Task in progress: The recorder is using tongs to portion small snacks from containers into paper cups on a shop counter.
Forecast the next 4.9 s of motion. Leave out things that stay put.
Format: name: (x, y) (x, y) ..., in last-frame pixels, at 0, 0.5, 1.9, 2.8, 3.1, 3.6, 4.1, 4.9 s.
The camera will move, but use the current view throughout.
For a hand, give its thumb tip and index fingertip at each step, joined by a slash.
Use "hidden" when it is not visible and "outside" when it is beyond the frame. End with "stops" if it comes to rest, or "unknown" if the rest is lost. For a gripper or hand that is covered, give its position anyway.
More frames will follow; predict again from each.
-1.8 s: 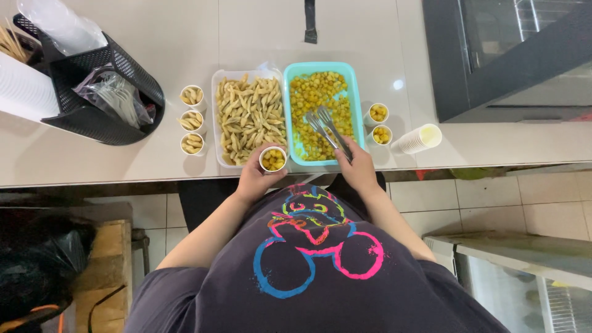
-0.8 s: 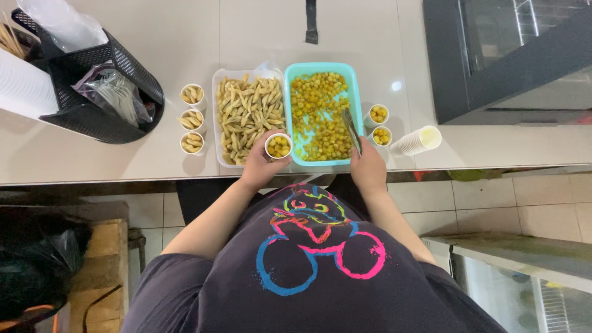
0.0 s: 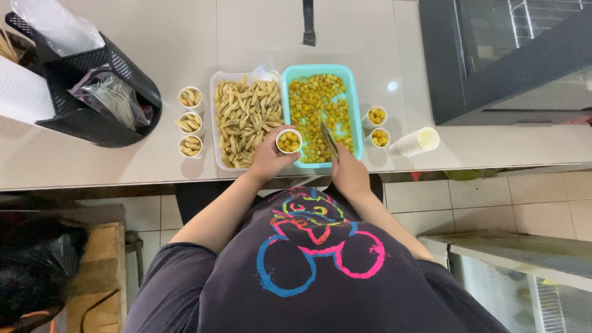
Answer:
metal tongs: (329, 140) (320, 136) (345, 116) (344, 126) (343, 135) (346, 138) (329, 141) (351, 125)
right hand: (334, 159)/(338, 143) (327, 153)/(329, 139) (347, 136)/(352, 122) (347, 144)/(353, 130) (345, 151)/(354, 139) (349, 151)/(358, 144) (340, 154)/(339, 142) (357, 138)/(360, 128)

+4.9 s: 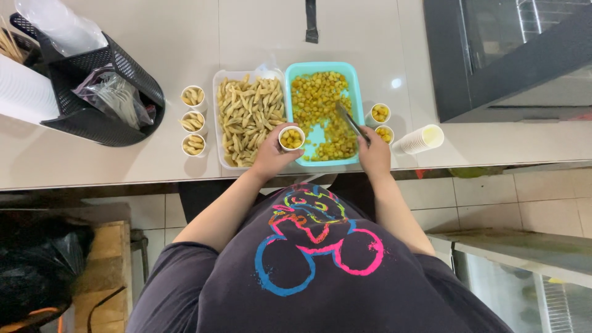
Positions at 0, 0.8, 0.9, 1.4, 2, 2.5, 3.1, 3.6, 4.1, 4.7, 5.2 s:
metal tongs: (353, 124) (346, 118) (343, 118) (324, 114) (329, 120) (337, 124) (327, 126) (333, 125) (323, 129) (315, 142) (336, 122)
right hand: (359, 137)/(362, 127) (352, 134)/(357, 122) (350, 134)/(354, 121) (333, 133)/(337, 120) (337, 138)/(339, 128) (344, 140)/(346, 129) (336, 145)/(339, 132) (341, 144)/(344, 131) (338, 147)/(336, 131) (331, 157)/(326, 140) (344, 141)/(346, 126)

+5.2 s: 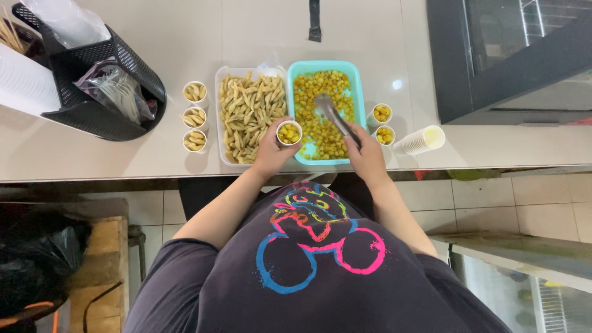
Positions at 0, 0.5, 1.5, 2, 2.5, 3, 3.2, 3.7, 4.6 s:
metal tongs: (338, 120) (341, 128) (321, 133) (333, 135) (353, 125) (339, 120) (323, 110) (338, 114) (344, 99)
right hand: (346, 139)/(348, 125) (347, 146)/(350, 137) (334, 147)/(332, 135) (344, 148)/(342, 136) (361, 138)/(362, 128) (346, 136)/(348, 123) (331, 126)/(334, 113) (343, 130)/(348, 119) (349, 115)/(353, 105)

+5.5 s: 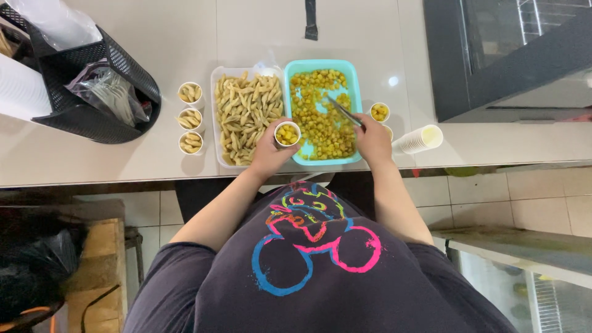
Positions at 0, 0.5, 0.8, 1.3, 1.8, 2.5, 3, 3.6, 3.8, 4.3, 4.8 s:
metal tongs: (345, 112) (339, 128) (340, 124) (322, 129) (319, 130) (338, 120) (321, 137) (318, 138) (318, 138) (320, 132) (345, 129)
right hand: (355, 127)/(354, 115) (346, 140)/(347, 130) (349, 140)/(353, 127) (333, 147)/(336, 132) (330, 146)/(332, 134) (347, 139)/(350, 126) (337, 152)/(332, 137) (335, 154)/(330, 137) (335, 154)/(330, 138) (337, 151)/(333, 134) (351, 147)/(354, 138)

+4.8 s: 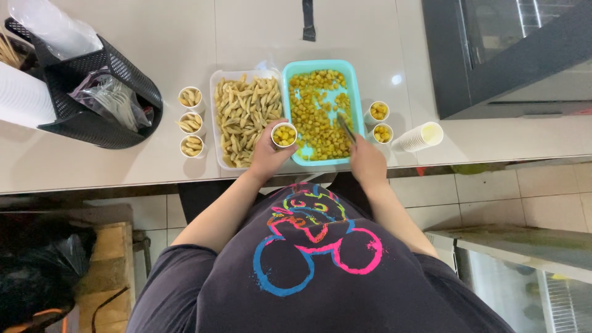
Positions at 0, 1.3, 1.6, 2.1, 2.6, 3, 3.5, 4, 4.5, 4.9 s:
metal tongs: (346, 129) (324, 146) (345, 134) (338, 138) (323, 133) (362, 122) (333, 137) (346, 132) (350, 126) (318, 120)
right hand: (352, 147)/(355, 138) (335, 158)/(334, 148) (353, 150)/(356, 138) (344, 153)/(348, 142) (331, 148)/(332, 136) (364, 139)/(368, 129) (340, 150)/(341, 139) (356, 147)/(357, 137) (355, 145)/(359, 133) (327, 138)/(327, 124)

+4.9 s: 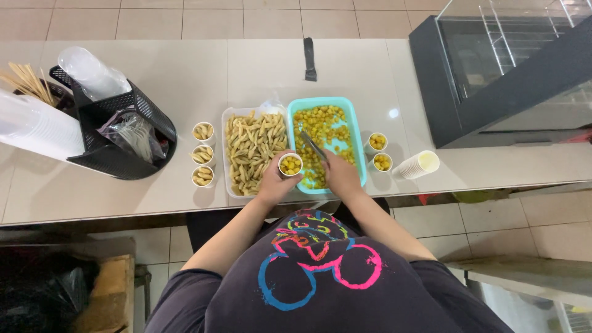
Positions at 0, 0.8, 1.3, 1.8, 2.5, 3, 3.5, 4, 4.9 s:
metal tongs: (314, 146) (338, 143) (317, 161) (347, 151) (335, 163) (307, 140) (336, 119) (316, 130) (333, 139)
right hand: (323, 163)/(323, 150) (344, 159)/(347, 150) (326, 174)/(326, 164) (351, 166)/(356, 155) (345, 174)/(345, 165) (316, 153)/(317, 146) (341, 134)/(344, 127) (324, 142)/(325, 133) (338, 152)/(341, 144)

